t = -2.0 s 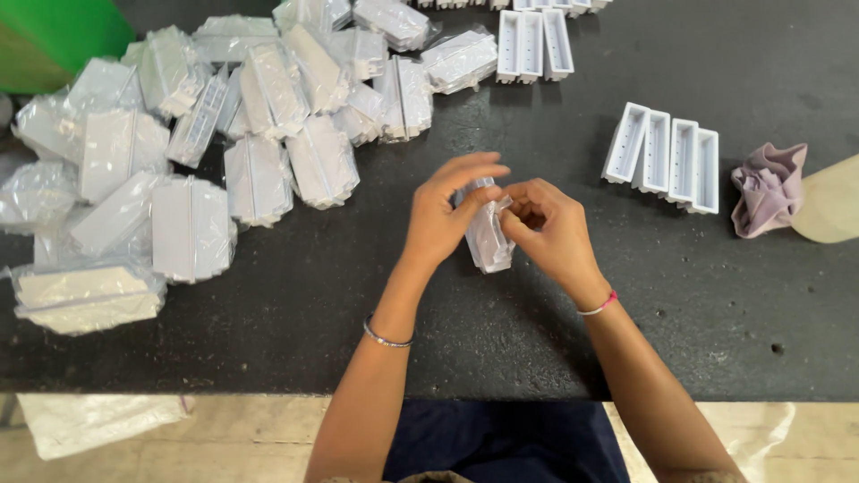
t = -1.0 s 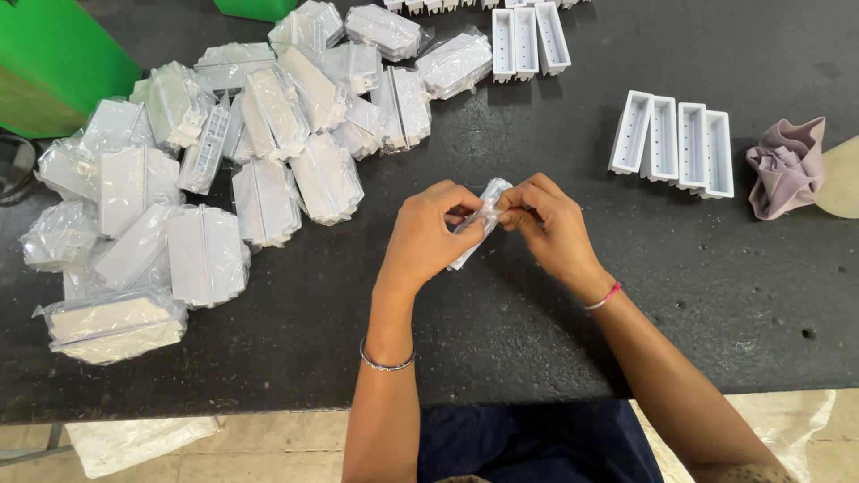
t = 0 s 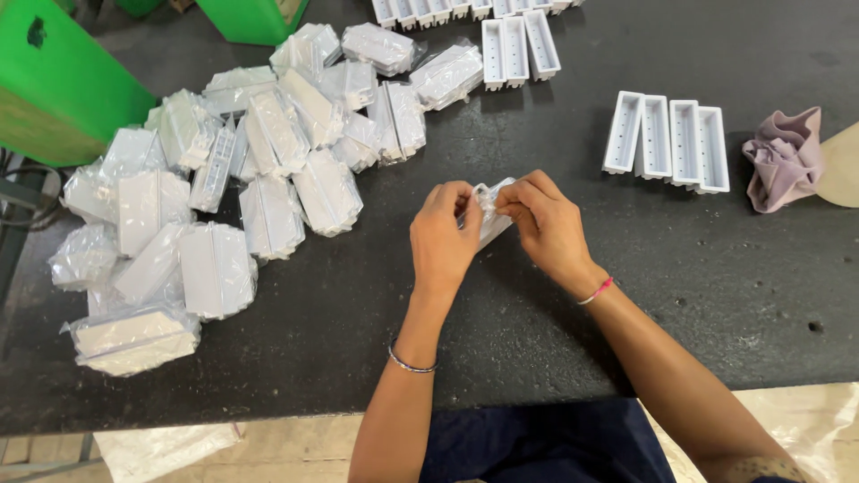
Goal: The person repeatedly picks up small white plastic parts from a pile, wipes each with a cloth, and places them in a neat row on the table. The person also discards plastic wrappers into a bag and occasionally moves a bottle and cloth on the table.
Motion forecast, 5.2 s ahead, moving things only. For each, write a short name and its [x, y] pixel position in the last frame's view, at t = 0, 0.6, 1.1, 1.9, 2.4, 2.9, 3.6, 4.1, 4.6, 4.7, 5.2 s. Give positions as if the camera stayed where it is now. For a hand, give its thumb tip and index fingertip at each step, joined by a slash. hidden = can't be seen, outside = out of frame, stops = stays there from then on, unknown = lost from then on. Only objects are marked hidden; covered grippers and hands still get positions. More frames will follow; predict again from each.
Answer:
clear plastic wrapper: [490, 209] [495, 207] [485, 219] [463, 205] [493, 216] [494, 226] [479, 216] [487, 222] [508, 229] [509, 233] [514, 216]
white rectangular plastic part: [494, 215] [496, 209] [488, 219] [454, 204] [491, 223] [492, 233] [478, 220] [485, 228] [504, 231] [505, 235] [517, 225]
white rectangular plastic part: hidden hidden [496, 232] [474, 208] hidden hidden hidden hidden [518, 244] stops
left hand: [476, 198]/[470, 193] [482, 205]/[480, 197] [474, 193]/[472, 186] [445, 182]/[441, 172] [485, 199]/[482, 187] [491, 208]/[483, 202] [454, 184]/[463, 191] [475, 192]/[463, 190] [491, 210]/[485, 197] [485, 200]/[478, 193] [514, 224]/[500, 206]
right hand: [510, 206]/[503, 199] [507, 211]/[506, 202] [512, 207]/[503, 200] [521, 205]/[511, 202] [501, 211]/[502, 191] [502, 217]/[508, 208] [500, 211]/[508, 200] [519, 201]/[530, 196] [526, 201]/[537, 196] [530, 200]/[538, 195] [551, 185]/[551, 185]

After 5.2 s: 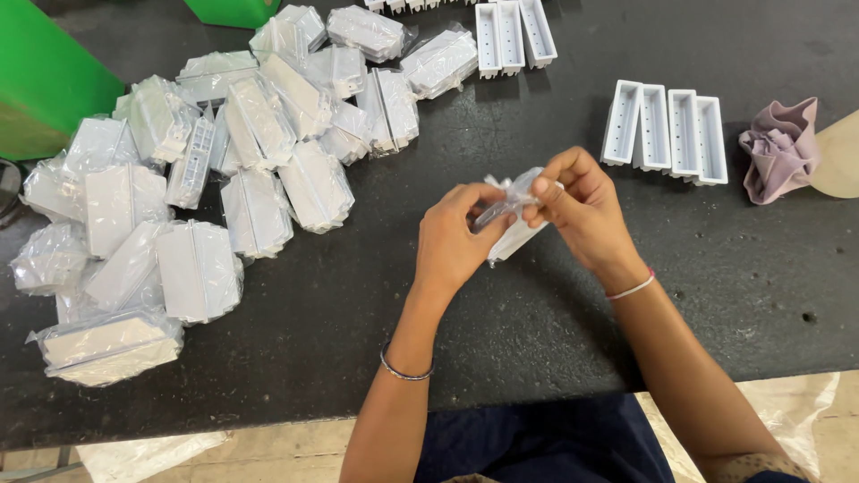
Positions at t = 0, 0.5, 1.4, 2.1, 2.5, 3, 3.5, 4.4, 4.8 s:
clear plastic wrapper: [513, 209] [505, 216] [504, 195] [488, 182] [495, 186] [505, 197] [486, 165] [493, 191] [497, 195]
white rectangular plastic part: [515, 219] [509, 222] [502, 204] [486, 196] [482, 201] [483, 220] [465, 199] [473, 202] [477, 213]
white rectangular plastic part: [519, 236] [513, 231] [502, 221] [485, 210] [497, 209] [499, 226] [475, 205] [447, 198] [455, 201]
left hand: [513, 218]/[498, 198] [494, 222]/[485, 207] [454, 188]/[453, 183] [450, 174]/[446, 174] [474, 180]/[467, 172] [482, 183]/[465, 174] [458, 165]/[411, 119] [436, 157]/[442, 168] [447, 159]/[448, 181]
right hand: [550, 176]/[550, 177] [522, 212]/[521, 197] [551, 176]/[557, 175] [502, 193]/[506, 163] [515, 190]/[514, 168] [522, 164]/[506, 164] [514, 196]/[481, 126] [484, 197]/[491, 145] [491, 210]/[488, 146]

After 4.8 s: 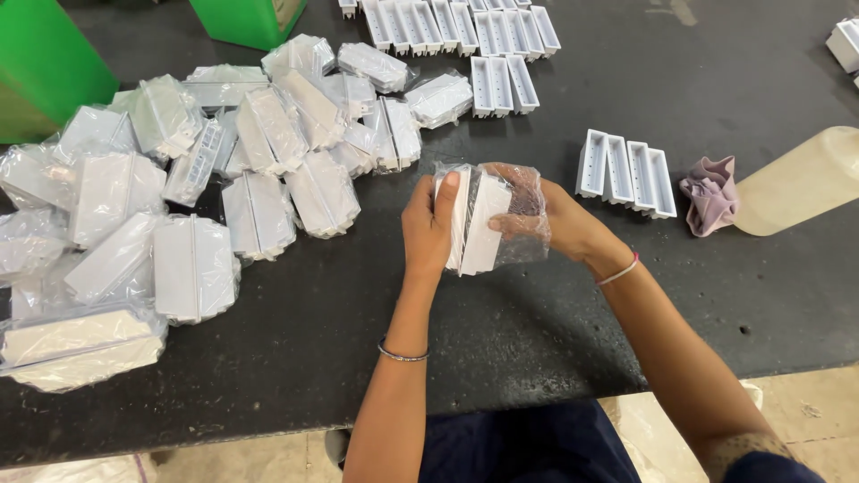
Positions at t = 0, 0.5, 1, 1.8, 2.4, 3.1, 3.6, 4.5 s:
clear plastic wrapper: [494, 215] [480, 231] [485, 230] [454, 205] [481, 218] [488, 243] [438, 218] [509, 193]
white rectangular plastic part: [486, 223] [476, 241] [484, 240] [558, 174] [570, 162] stops
white rectangular plastic part: [454, 219] [447, 242] [446, 238] [424, 228] [441, 230] [465, 254] [553, 176] [548, 167]
left hand: [452, 179]/[446, 201] [460, 185]/[454, 186] [449, 179]/[442, 189] [386, 177]/[399, 190] [416, 175]/[418, 198] [462, 189]/[459, 206] [376, 177]/[383, 194] [474, 200]/[473, 199]
right hand: [492, 225]/[486, 172] [481, 231]/[475, 186] [492, 234]/[484, 186] [561, 190]/[578, 190] [537, 195]/[523, 189] [471, 244]/[478, 219] [554, 162]/[573, 139] [514, 185]/[506, 164]

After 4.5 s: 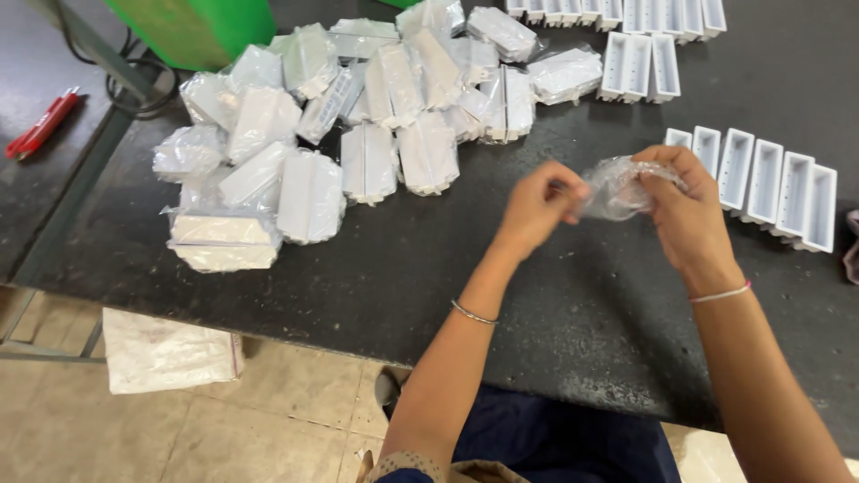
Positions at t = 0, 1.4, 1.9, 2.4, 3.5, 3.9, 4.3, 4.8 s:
clear plastic wrapper: [617, 188] outside hidden hidden hidden hidden hidden hidden
wrapped packet of white parts: [428, 153] hidden hidden [436, 181] [506, 193] [510, 198] [520, 184] [521, 171]
right hand: [627, 179]/[623, 156] outside [699, 482]/[748, 481] [678, 435]/[689, 426] [676, 439]/[681, 429] [694, 444]/[693, 430] [661, 388]/[664, 374] [721, 355]/[720, 336]

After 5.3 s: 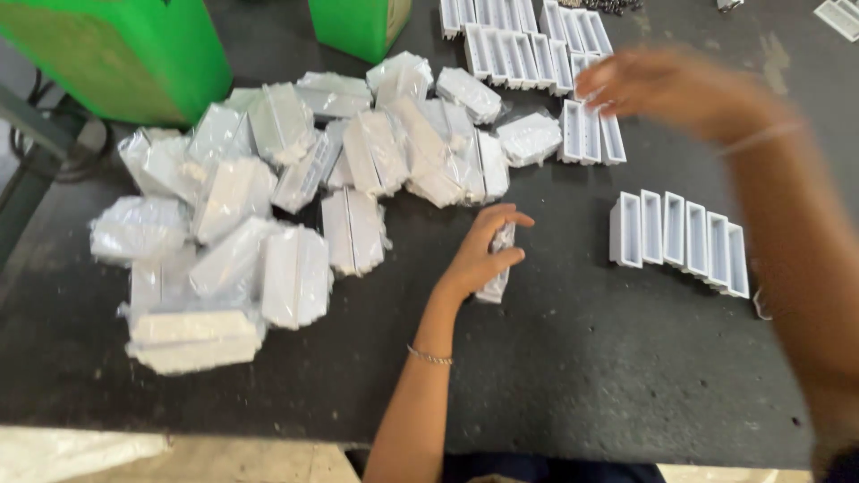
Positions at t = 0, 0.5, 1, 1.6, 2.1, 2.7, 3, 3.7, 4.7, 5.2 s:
wrapped packet of white parts: [498, 260] [497, 259] [474, 258] [355, 255] [360, 240] [400, 244] [425, 264] [430, 271] [435, 268] [445, 262]
wrapped packet of white parts: [529, 138] [517, 143] [516, 165] [475, 205] [466, 202] stops
wrapped packet of white parts: [468, 94] [468, 94] [468, 94] [468, 94] [468, 94] [471, 94] [458, 79] [319, 194] stops
wrapped packet of white parts: [483, 166] [483, 166] [483, 166] [483, 166] [483, 166] [483, 166] [483, 166] [483, 166] [415, 63] [359, 85]
left hand: [519, 258]/[527, 226] [509, 254]/[502, 198] [472, 241]/[483, 202] [328, 241]/[329, 174] [338, 224]/[336, 170] [390, 226]/[406, 183] [427, 241]/[452, 222] [439, 248]/[459, 234] [445, 242]/[465, 227] [456, 241]/[474, 224]
right hand: [622, 86]/[609, 67] [505, 116]/[525, 105] [504, 150]/[508, 131] [468, 195]/[472, 177] [457, 145]/[462, 137] [457, 102]/[489, 93] [453, 100]/[478, 65] [433, 140]/[441, 87] [423, 92]/[424, 33] [373, 100]/[351, 59]

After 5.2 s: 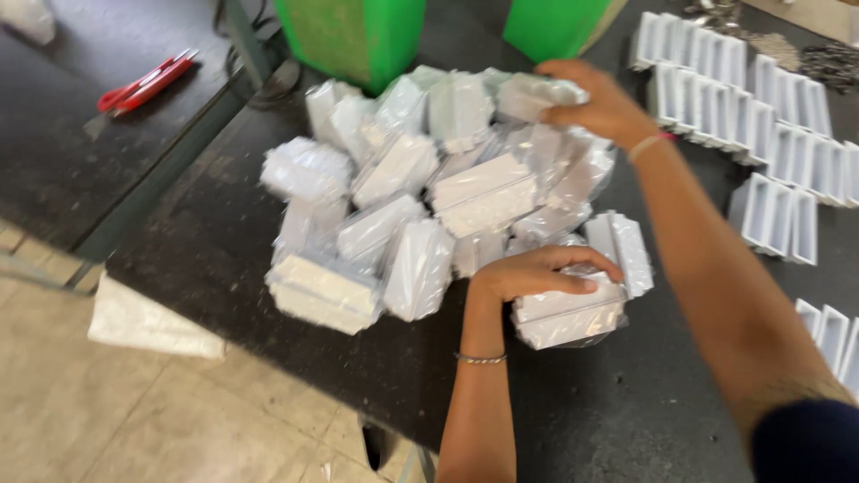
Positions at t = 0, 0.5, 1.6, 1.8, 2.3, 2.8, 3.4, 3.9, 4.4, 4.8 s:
wrapped packet of white parts: [569, 307] [580, 285] [558, 313] [564, 323] [547, 313] [542, 310] [598, 311] [584, 313] [620, 326] [646, 365]
wrapped packet of white parts: [620, 252] [620, 252] [620, 252] [612, 256] [651, 232] [549, 132] [562, 136] stops
wrapped packet of cream-white parts: [323, 293] [320, 291] [471, 127] stops
left hand: [593, 292]/[615, 279] [593, 283]/[616, 271] [583, 298]/[605, 288] [562, 301]/[591, 288] [532, 281]/[563, 265] [521, 281]/[551, 265] [606, 281]/[620, 260] [594, 299]/[595, 258] [630, 353]/[624, 284] [642, 369]/[641, 327]
right hand: [547, 116]/[541, 70] [355, 317]/[346, 252] [607, 175]/[608, 151] [609, 272]/[628, 234] [655, 242]/[656, 221] [536, 155]/[562, 107] [651, 325]/[643, 316] [658, 324]/[655, 314] [664, 339]/[664, 322] [659, 368]/[666, 345]

